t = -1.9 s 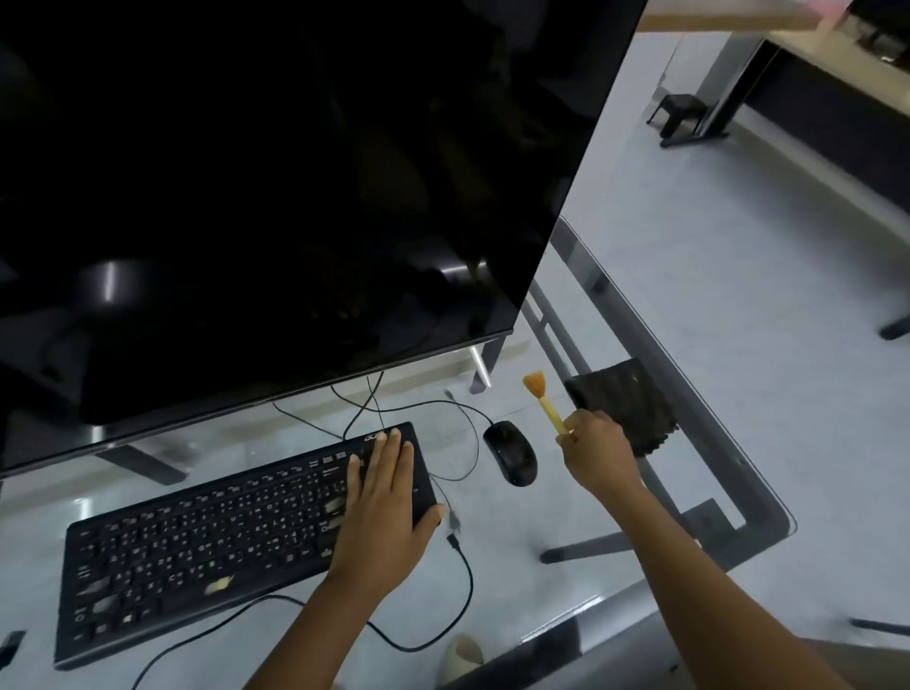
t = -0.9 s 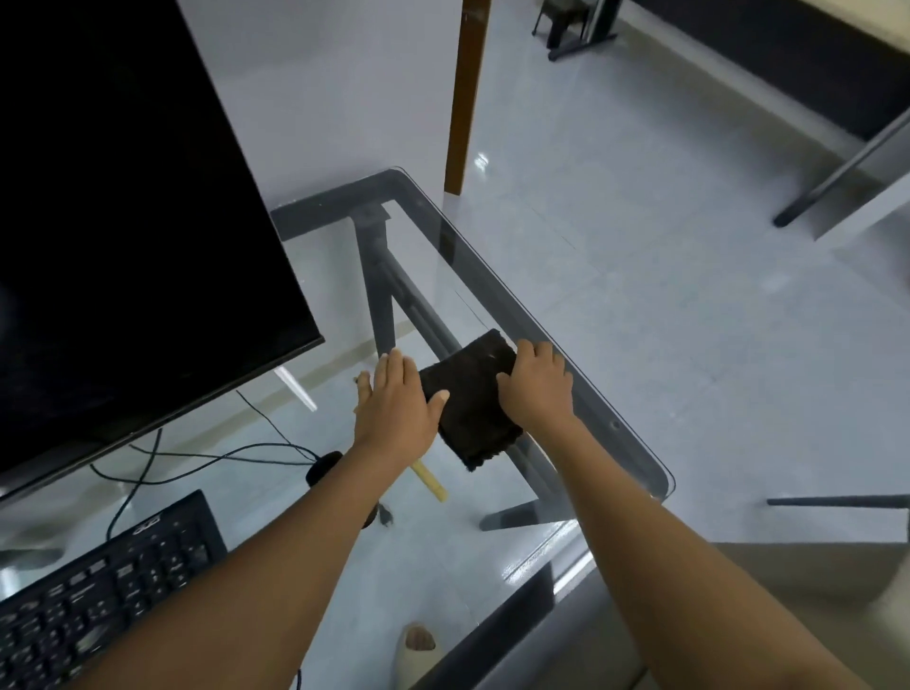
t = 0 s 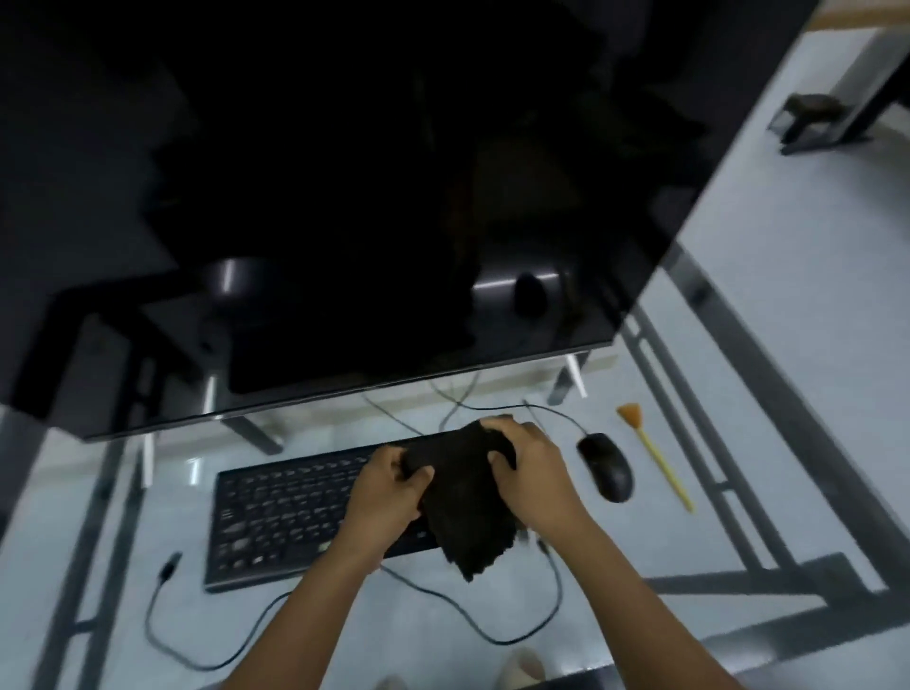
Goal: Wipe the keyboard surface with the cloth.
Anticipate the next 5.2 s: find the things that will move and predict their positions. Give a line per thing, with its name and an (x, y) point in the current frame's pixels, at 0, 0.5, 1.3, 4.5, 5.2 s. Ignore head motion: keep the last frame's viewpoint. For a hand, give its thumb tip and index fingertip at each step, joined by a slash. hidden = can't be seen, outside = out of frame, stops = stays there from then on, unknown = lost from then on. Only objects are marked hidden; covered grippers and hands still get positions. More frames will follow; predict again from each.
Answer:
black cloth: (462, 494) (285, 550) (288, 539) (225, 566) (282, 534)
left hand: (426, 464)/(420, 461) (245, 534)/(243, 517) (216, 594)/(191, 493) (218, 594)/(173, 491) (216, 611)/(173, 492)
right hand: (496, 451)/(479, 420) (317, 510)/(319, 474) (260, 545)/(244, 512) (191, 556)/(192, 553) (292, 469)/(297, 446)

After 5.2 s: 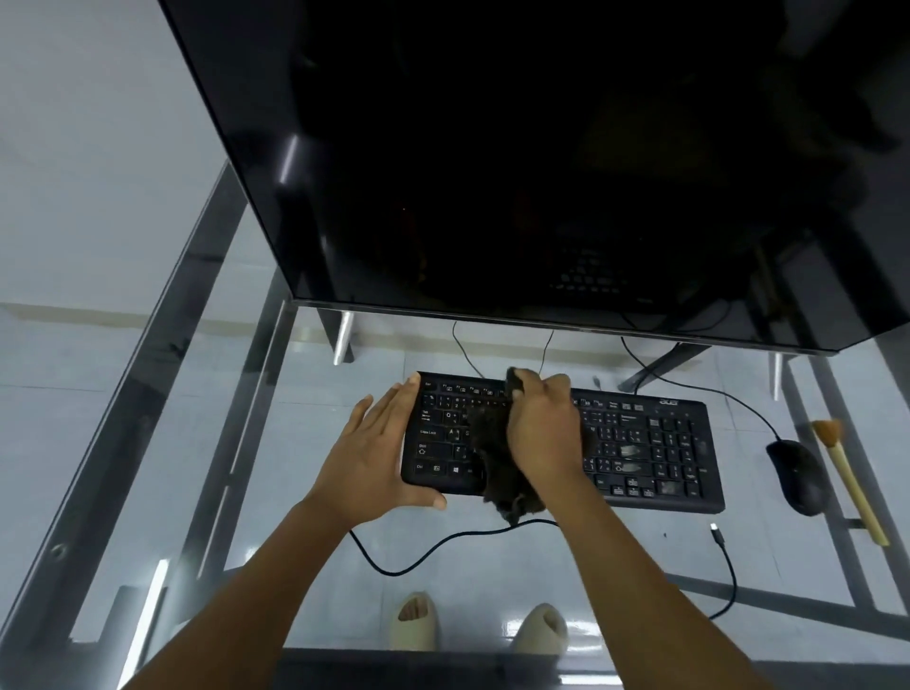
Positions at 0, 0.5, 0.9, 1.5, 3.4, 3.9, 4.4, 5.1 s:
black cloth: (505, 448) (493, 454) (498, 452) (515, 474) (553, 460) (534, 465) (499, 461) (640, 511)
left hand: (451, 502)/(414, 375) (452, 502)/(415, 376) (453, 501)/(414, 374) (445, 509)/(412, 378) (444, 502)/(413, 372) (443, 502)/(412, 375) (439, 499)/(412, 374) (567, 438)/(552, 392)
right hand: (524, 389)/(523, 367) (514, 390)/(506, 375) (515, 395)/(508, 371) (445, 472)/(428, 449) (496, 425)/(485, 404) (451, 425)/(458, 431) (437, 490)/(419, 448) (583, 503)/(563, 472)

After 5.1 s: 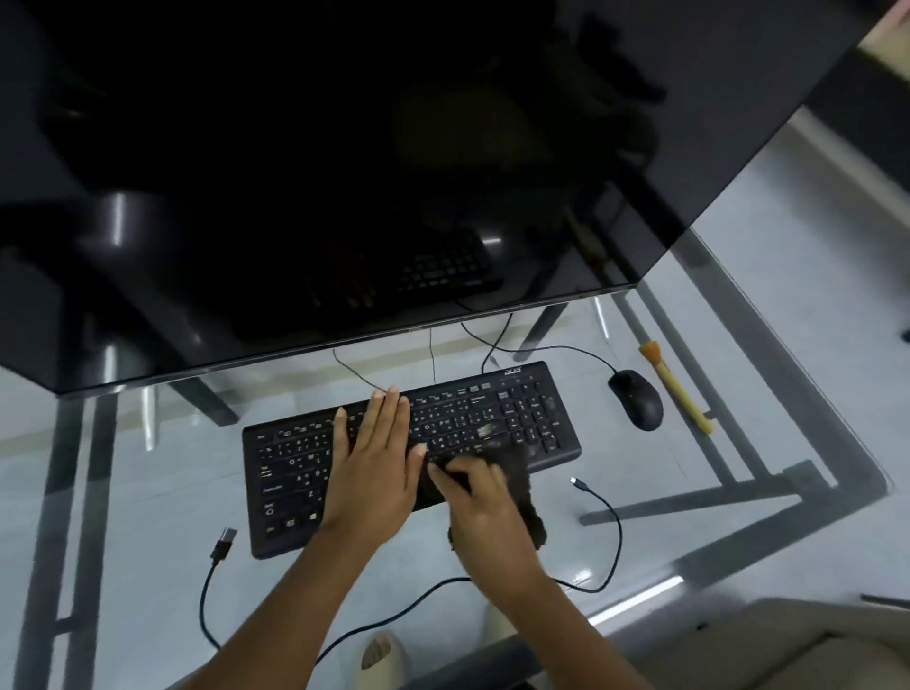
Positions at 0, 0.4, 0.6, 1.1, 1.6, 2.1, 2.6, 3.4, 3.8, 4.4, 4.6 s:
black cloth: (506, 484) (542, 483) (556, 477) (557, 469) (559, 462) (540, 464) (544, 415) (554, 411) (565, 419) (576, 416) (598, 467)
left hand: (420, 439)/(401, 397) (427, 445)/(405, 401) (435, 435)/(407, 402) (483, 470)/(436, 388) (483, 483)/(428, 382) (488, 485)/(434, 376) stops
right hand: (455, 495)/(429, 472) (498, 463)/(491, 448) (498, 458)/(497, 440) (516, 417)/(529, 433) (504, 427)/(500, 410) (500, 434)/(504, 419) (542, 383)/(536, 369) (546, 387)/(523, 359) (567, 388)/(546, 364) (554, 376)/(547, 356) (576, 432)/(572, 411)

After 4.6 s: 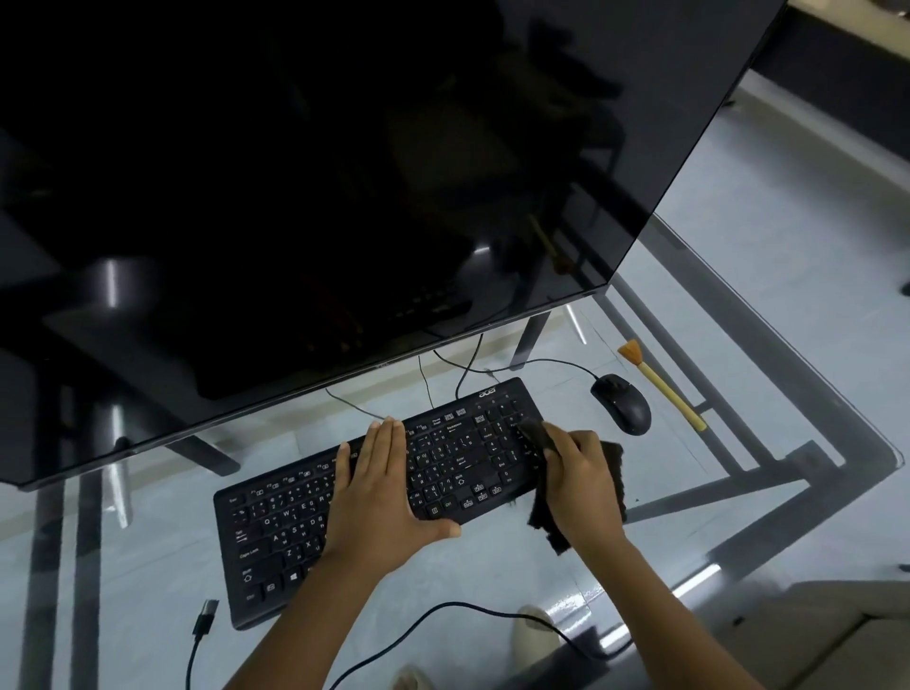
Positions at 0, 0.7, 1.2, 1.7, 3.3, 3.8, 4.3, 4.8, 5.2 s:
black cloth: (580, 484) (493, 467) (401, 471) (366, 507) (327, 509) (378, 511) (460, 466) (565, 444) (561, 450)
left hand: (467, 520)/(392, 414) (333, 562)/(231, 473) (298, 606)/(217, 482) (288, 612)/(205, 487) (283, 629)/(203, 488) (281, 636)/(199, 497) (284, 642)/(216, 493) (287, 645)/(226, 493) (484, 515)/(434, 425)
right hand: (554, 450)/(547, 427) (412, 463)/(422, 470) (362, 443)/(354, 425) (256, 535)/(294, 533) (276, 496)/(270, 478) (282, 533)/(306, 529) (442, 421)/(429, 411) (540, 407)/(529, 389) (483, 436)/(496, 437)

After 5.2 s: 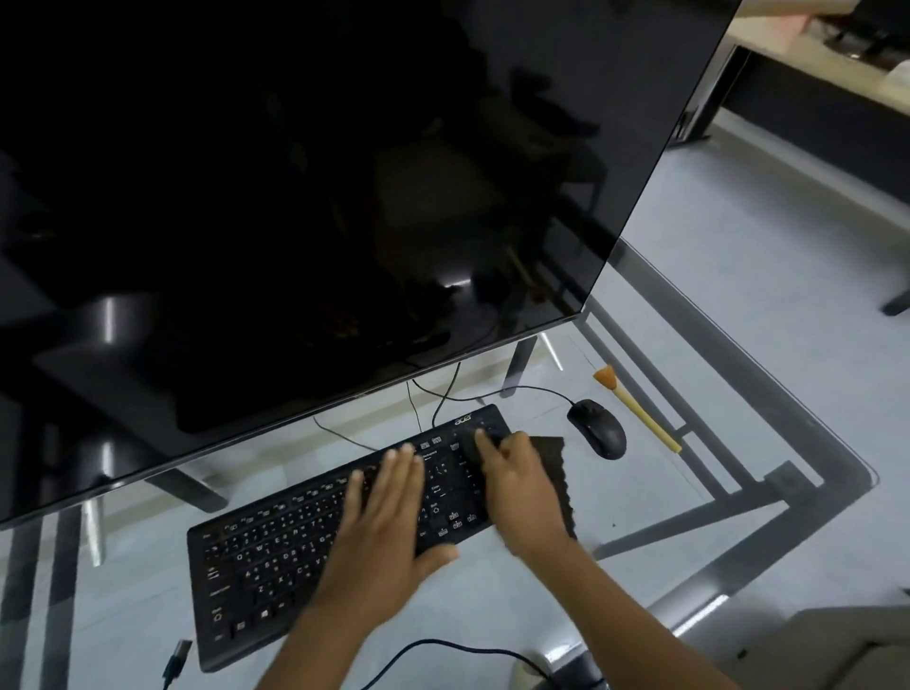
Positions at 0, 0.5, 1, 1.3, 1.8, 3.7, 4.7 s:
black cloth: (540, 477) (532, 471) (523, 481) (525, 478) (430, 502) (410, 513) (453, 501)
left hand: (462, 543)/(415, 453) (488, 514)/(459, 445) (480, 514)/(437, 437) (476, 517)/(435, 440) (359, 569)/(306, 499) (279, 620)/(182, 520) (310, 557)/(225, 487)
right hand: (464, 464)/(478, 465) (513, 448)/(505, 423) (470, 477)/(459, 451) (476, 475)/(464, 441) (388, 481)/(378, 451) (321, 540)/(330, 520) (452, 462)/(469, 428)

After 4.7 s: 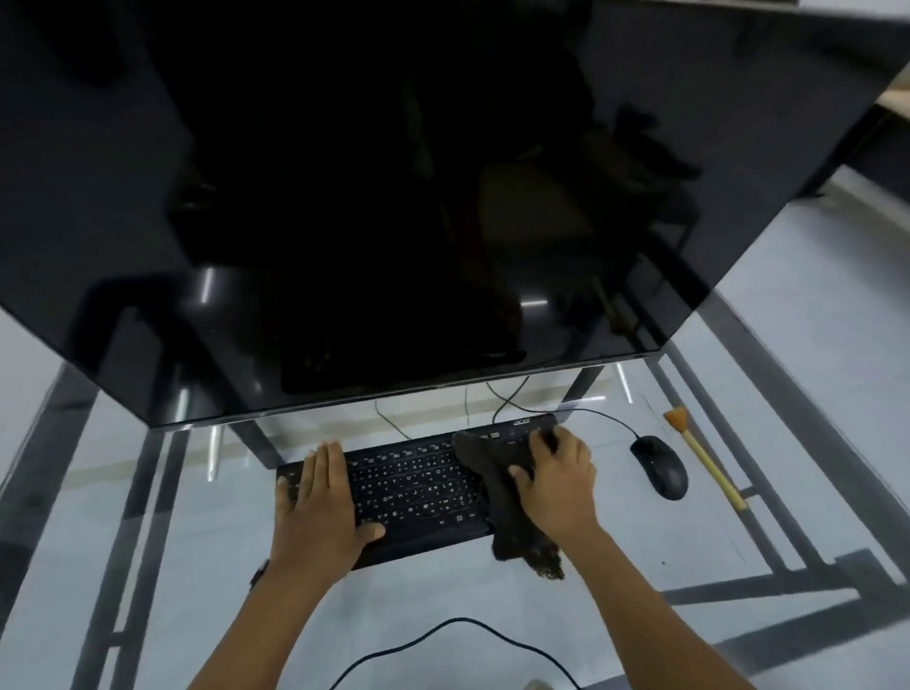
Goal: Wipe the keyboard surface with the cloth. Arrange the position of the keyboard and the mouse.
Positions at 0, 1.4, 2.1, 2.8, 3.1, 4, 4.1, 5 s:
black cloth: (509, 501) (748, 471) (774, 466) stops
black keyboard: (427, 492) (430, 489) (430, 489) (438, 488) (431, 481) (417, 430) stops
black wired mouse: (660, 467) (660, 467) (660, 467) (660, 467) (660, 467) (660, 467) (660, 467) (572, 395)
left hand: (386, 512)/(330, 433) (772, 474)/(728, 445) (608, 435)/(557, 406) (336, 514)/(290, 510) (331, 508)/(285, 491) (331, 453)/(282, 430) (341, 462)/(288, 437) (518, 432)/(495, 402)
right hand: (518, 462)/(539, 435) (772, 448)/(770, 423) (608, 437)/(603, 402) (535, 469)/(569, 452) (536, 459)/(554, 450) (530, 416)/(546, 398) (578, 427)/(602, 403) (563, 409)/(578, 376)

